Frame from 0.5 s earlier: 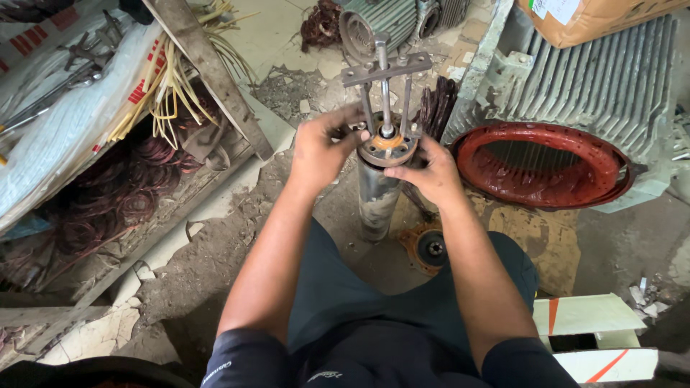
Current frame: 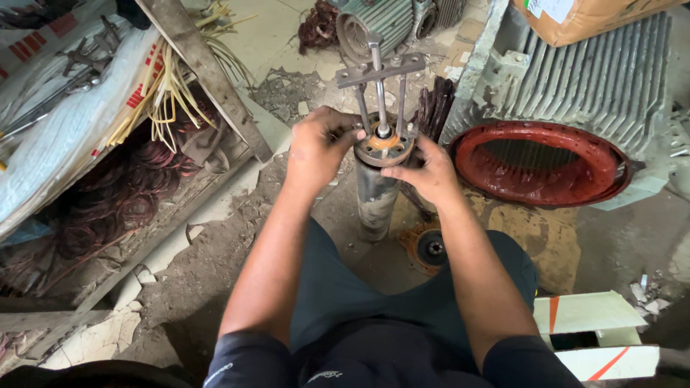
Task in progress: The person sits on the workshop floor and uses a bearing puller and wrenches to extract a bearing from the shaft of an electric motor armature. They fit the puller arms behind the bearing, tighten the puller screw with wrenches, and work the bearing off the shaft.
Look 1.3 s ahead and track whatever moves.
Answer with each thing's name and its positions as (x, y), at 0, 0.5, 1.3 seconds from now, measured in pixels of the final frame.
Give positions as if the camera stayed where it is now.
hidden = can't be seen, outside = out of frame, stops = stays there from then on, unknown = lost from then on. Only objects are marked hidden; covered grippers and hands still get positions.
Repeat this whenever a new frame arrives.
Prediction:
small metal bolt: (361, 134) (359, 129) (351, 118)

